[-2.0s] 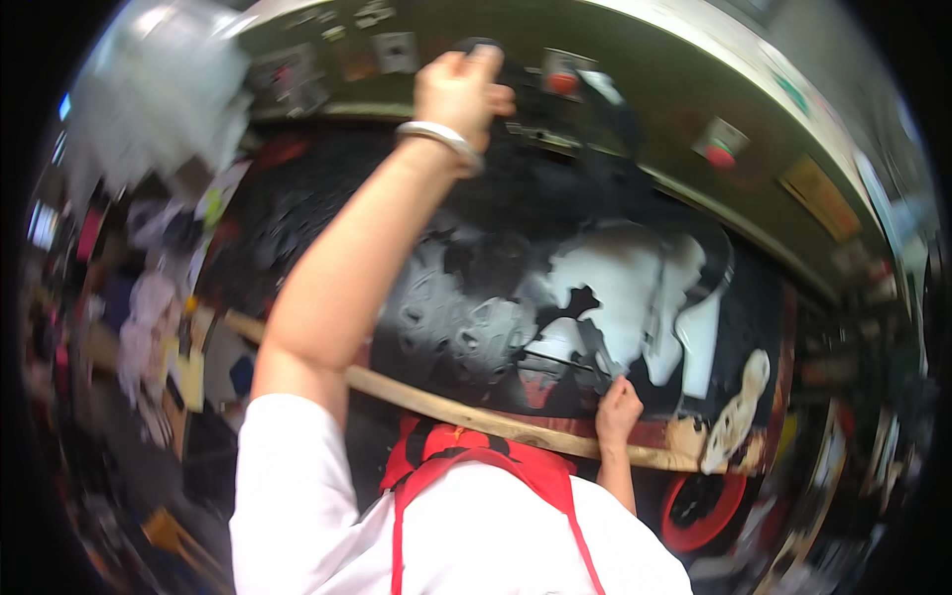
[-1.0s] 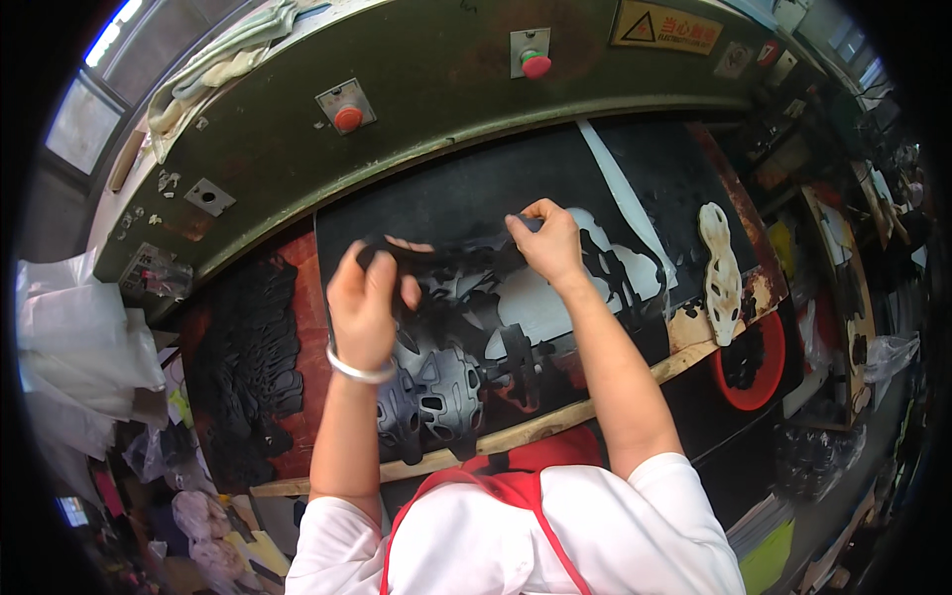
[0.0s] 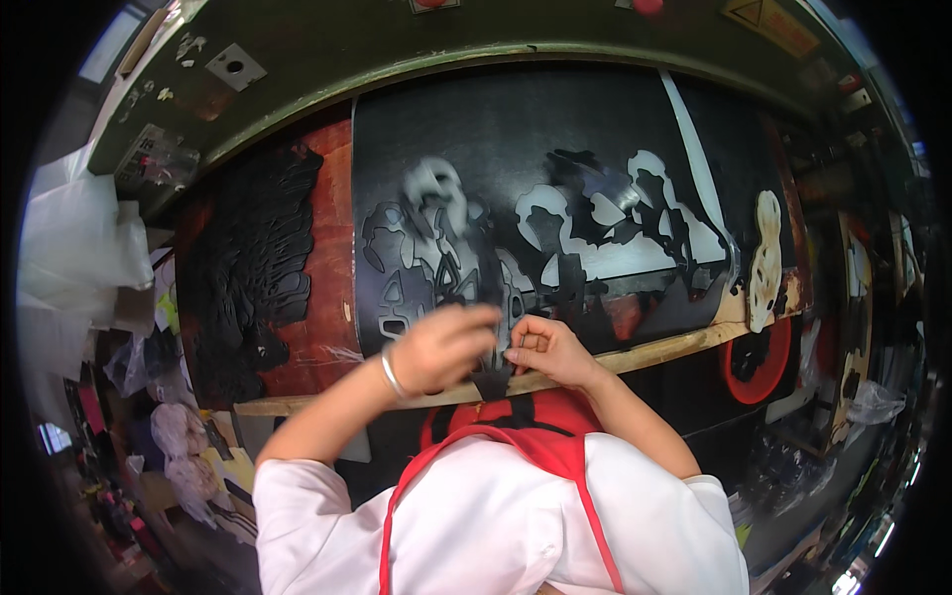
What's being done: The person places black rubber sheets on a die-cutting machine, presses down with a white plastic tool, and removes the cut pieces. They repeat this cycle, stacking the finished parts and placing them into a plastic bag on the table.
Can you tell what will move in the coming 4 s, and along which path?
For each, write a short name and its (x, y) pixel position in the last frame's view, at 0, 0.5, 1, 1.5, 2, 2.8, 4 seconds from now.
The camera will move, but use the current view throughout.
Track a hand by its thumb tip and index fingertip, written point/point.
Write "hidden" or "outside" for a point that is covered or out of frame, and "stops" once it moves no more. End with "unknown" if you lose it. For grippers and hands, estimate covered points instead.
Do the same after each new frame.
large black rubber sheet: (521, 164) (521, 164) (521, 164) (513, 155) (476, 165) (476, 165) (443, 208)
bunch of black cut rubber pieces: (461, 260) (463, 266) (468, 261) (243, 148) (401, 279) (398, 257) (203, 331)
black perforated rubber cutout: (479, 290) (461, 266) (470, 261) (242, 149) (398, 281) (395, 258) (203, 331)
black perforated rubber cutout: (399, 290) (399, 290) (399, 290) (399, 290) (392, 304) (392, 259) (203, 331)
left hand: (480, 350)/(498, 335) (464, 297)/(483, 297) (487, 283)/(496, 283) (109, 145)/(141, 119) (437, 381)/(441, 359) (401, 283)/(419, 281) (177, 364)/(166, 358)
right hand: (509, 354)/(516, 354) (484, 336)/(496, 341) (510, 312)/(504, 315) (526, 315)/(519, 326) (470, 370)/(466, 368) (406, 299)/(431, 291) (543, 280)/(537, 273)

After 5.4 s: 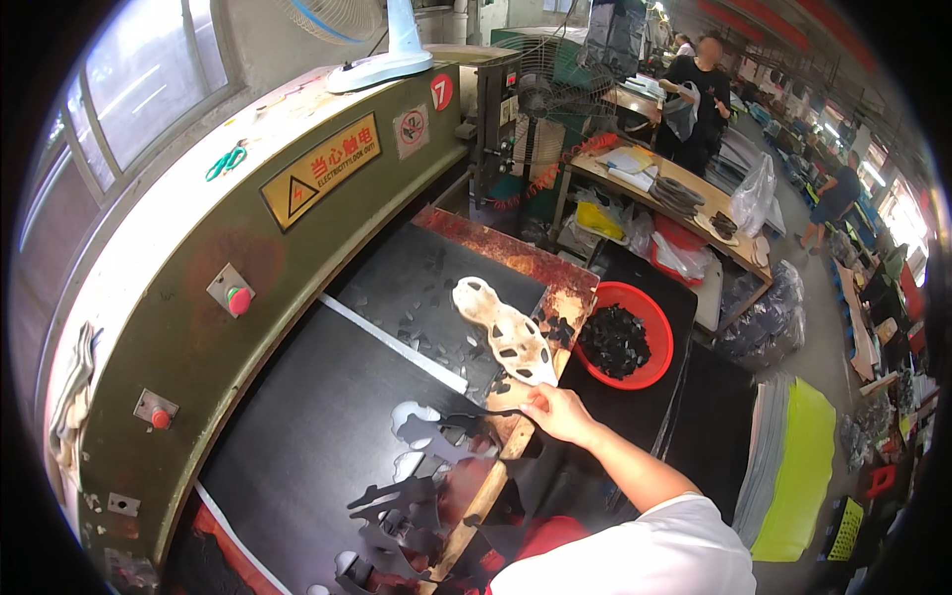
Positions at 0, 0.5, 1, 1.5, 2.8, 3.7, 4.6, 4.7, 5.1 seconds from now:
white sole-shaped cutting die: (506, 330) (493, 324) (515, 336) (480, 345) (229, 467) (229, 467) (275, 482) (285, 474) (291, 471)
large black rubber sheet: (327, 454) (337, 428) (330, 437) (344, 467) (300, 435) (333, 422) (364, 441) stops
red wooden sliding press table: (364, 446) (364, 446) (364, 446) (364, 446) (341, 478) (320, 465) (316, 517) stops
left hand: outside (292, 585)/(274, 585) (287, 582)/(270, 580) (306, 572)/(283, 571) (265, 545)/(267, 550) (268, 545)/(276, 553) outside outside outside
right hand: (520, 408)/(530, 398) (506, 383)/(505, 328) (562, 337)/(504, 347) (507, 336)/(475, 327) (275, 296)/(284, 298) (398, 315)/(407, 316) (310, 519)/(294, 464) (324, 513)/(309, 457) (340, 514)/(312, 472)

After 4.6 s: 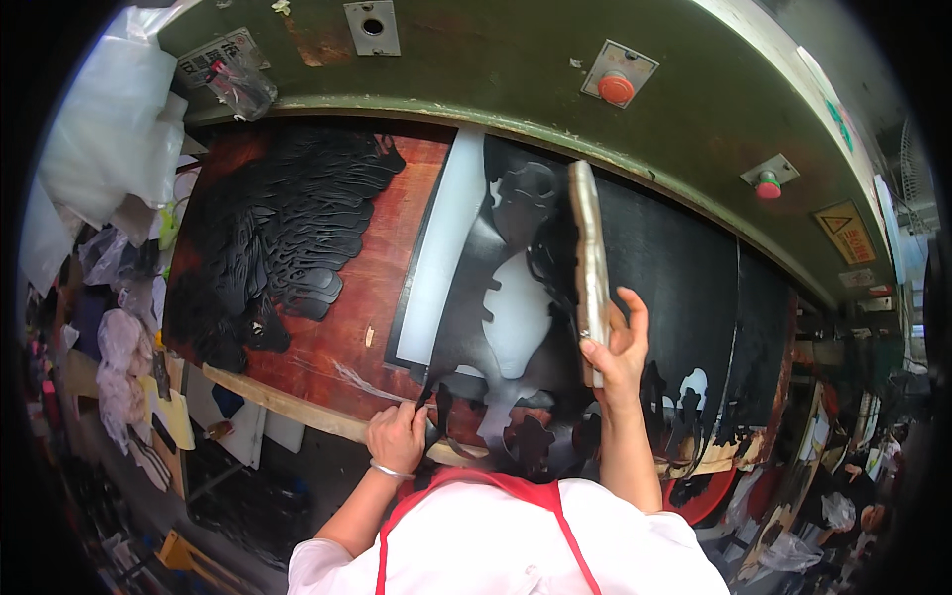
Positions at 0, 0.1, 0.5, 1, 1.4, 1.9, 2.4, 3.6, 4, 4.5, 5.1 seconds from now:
white sole-shaped cutting die: (591, 271) (616, 288) (589, 272) (586, 197) (586, 197) (586, 197) (586, 197) (536, 236) (541, 240) (539, 242) (573, 257)
large black rubber sheet: (595, 305) (584, 306) (585, 304) (582, 269) (572, 251) (574, 238) (604, 261) stops
red wooden sliding press table: (513, 305) (513, 305) (513, 305) (548, 261) (566, 226) (601, 236) (650, 299) (520, 245) stops
left hand: (423, 409)/(412, 416) (422, 412)/(411, 419) (422, 397)/(413, 402) (432, 289)/(419, 303) (444, 208)/(432, 225) (424, 210)/(419, 219) (400, 285)/(388, 284) (429, 267)/(422, 243) (430, 269)/(421, 242) (429, 270)/(421, 244) (248, 331)/(221, 325)
right hand: (582, 344)/(621, 289) (604, 362)/(644, 311) (568, 351)/(610, 307) (657, 215)/(705, 203) (731, 176)/(779, 210) (643, 296)/(656, 284) (641, 260)/(657, 247) (498, 305)/(551, 251) (501, 306)/(562, 251) (499, 305)/(561, 252) (552, 328)/(586, 289)

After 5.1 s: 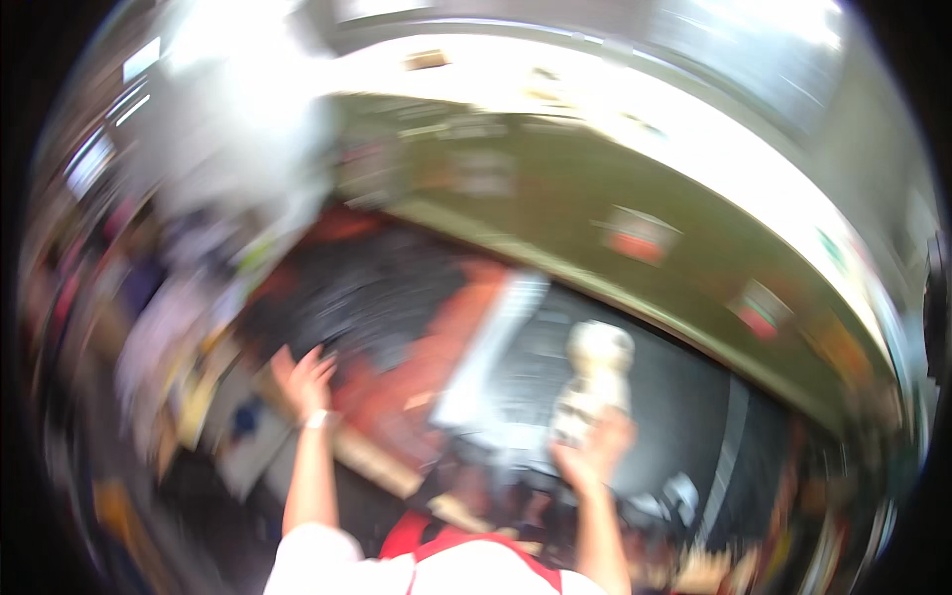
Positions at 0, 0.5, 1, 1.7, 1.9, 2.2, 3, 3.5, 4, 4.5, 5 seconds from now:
white sole-shaped cutting die: (593, 382) (615, 384) (622, 380) (606, 392) (600, 397) (593, 403) (593, 403) (589, 399) (710, 447) (734, 516) (658, 410)
large black rubber sheet: (625, 409) (625, 409) (625, 409) (625, 409) (625, 409) (625, 409) (625, 409) (625, 409) (601, 422) (599, 405) (597, 413)
left hand: (312, 364)/(289, 349) (234, 419)/(216, 418) (255, 459)/(257, 456) (220, 396)/(208, 381) (219, 396)/(208, 381) (222, 395)/(212, 381) (460, 405)/(472, 382) (500, 424)/(507, 396) (500, 428)/(507, 399) (485, 408)/(492, 380) (479, 416)/(489, 389)
right hand: (565, 439)/(599, 410) (591, 434)/(633, 398) (599, 430)/(642, 394) (462, 414)/(501, 407) (478, 439)/(503, 417) (463, 443)/(486, 418) (634, 504)/(656, 498) (536, 455)/(590, 411) (678, 494)/(719, 466) (709, 540)/(712, 524) (624, 468)/(658, 444)

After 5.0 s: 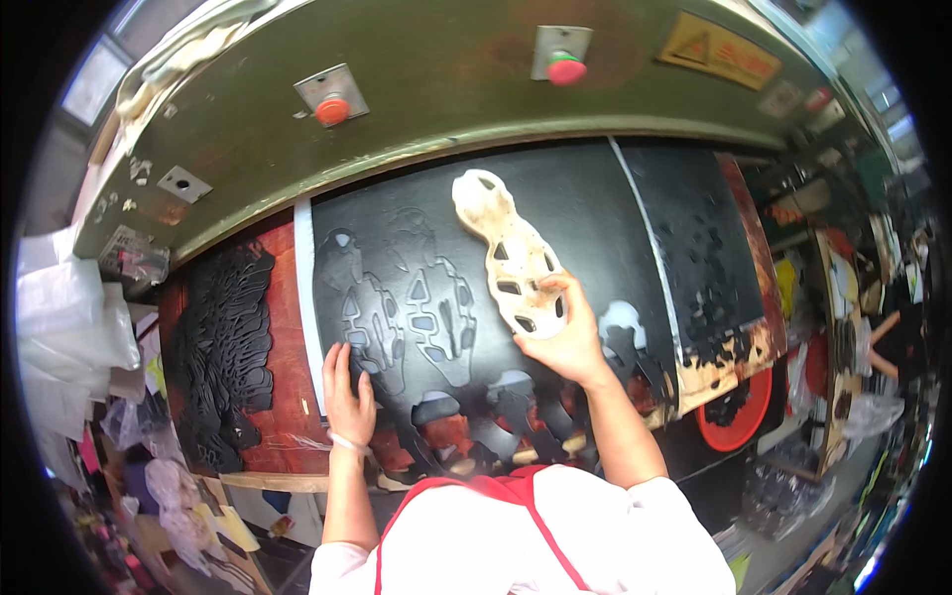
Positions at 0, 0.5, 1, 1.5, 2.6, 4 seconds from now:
white sole-shaped cutting die: (513, 253) (488, 213) (474, 172) (474, 172) (587, 243) (496, 167)
large black rubber sheet: (483, 283) (471, 278) (440, 251) (462, 254) (456, 314) (422, 276)
red wooden sliding press table: (469, 312) (443, 298) (419, 248) (447, 260) (454, 336) (406, 267)
left hand: (358, 382)/(344, 353) (342, 405)/(329, 394) (319, 294)/(307, 282) (316, 301)/(315, 304) (314, 402)/(301, 384) (303, 331)/(302, 348)
right hand: (524, 337)/(544, 288) (498, 266)/(536, 206) (508, 102)/(597, 80) (626, 216)/(627, 230) (583, 320)/(624, 262) (525, 92)/(609, 76)

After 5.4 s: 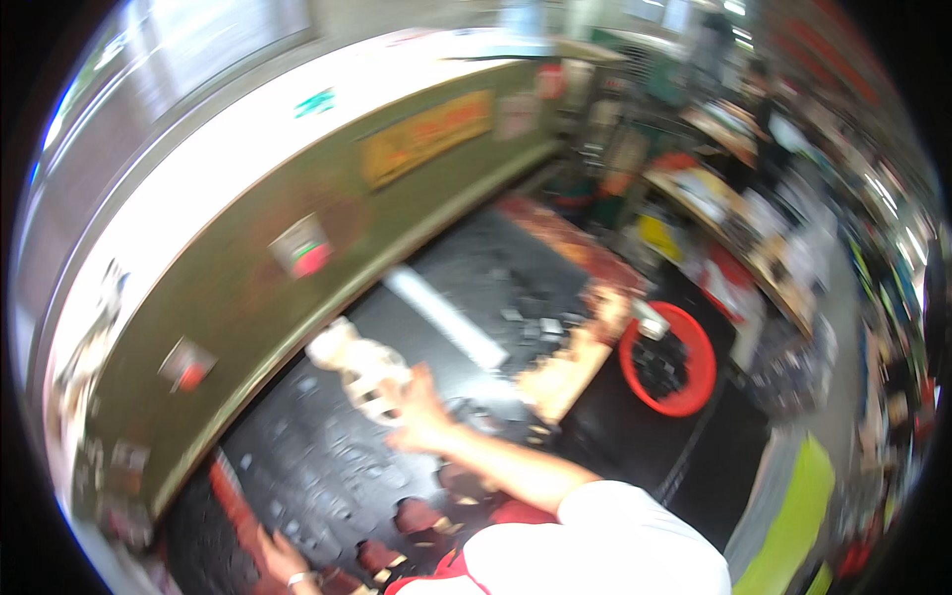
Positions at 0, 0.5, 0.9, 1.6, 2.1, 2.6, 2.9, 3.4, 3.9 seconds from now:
white sole-shaped cutting die: (364, 372) (413, 310) (573, 303) (407, 324) (419, 328) (445, 334) (449, 337) (456, 343) (463, 349)
large black rubber sheet: (350, 431) (368, 423) (367, 420) (363, 433) (383, 456) (397, 475) (405, 482) (381, 454) (405, 457)
red wooden sliding press table: (379, 431) (375, 432) (375, 432) (375, 432) (389, 451) (405, 456) (400, 464) (397, 467) (411, 459)
left hand: (273, 531)/(259, 525) (297, 541)/(275, 533) (298, 546)/(276, 538) (299, 551)/(277, 544) (297, 559)/(274, 545) outside/(304, 592) (307, 580)/(297, 584) (287, 560)/(291, 570) outside
right hand: (388, 445)/(374, 384) (440, 350)/(439, 292) (611, 305)/(575, 293) (444, 374)/(437, 324) (437, 369)/(449, 318) (439, 349)/(457, 306) (389, 302)/(434, 246) (482, 350)/(498, 332) (556, 384)/(562, 377)

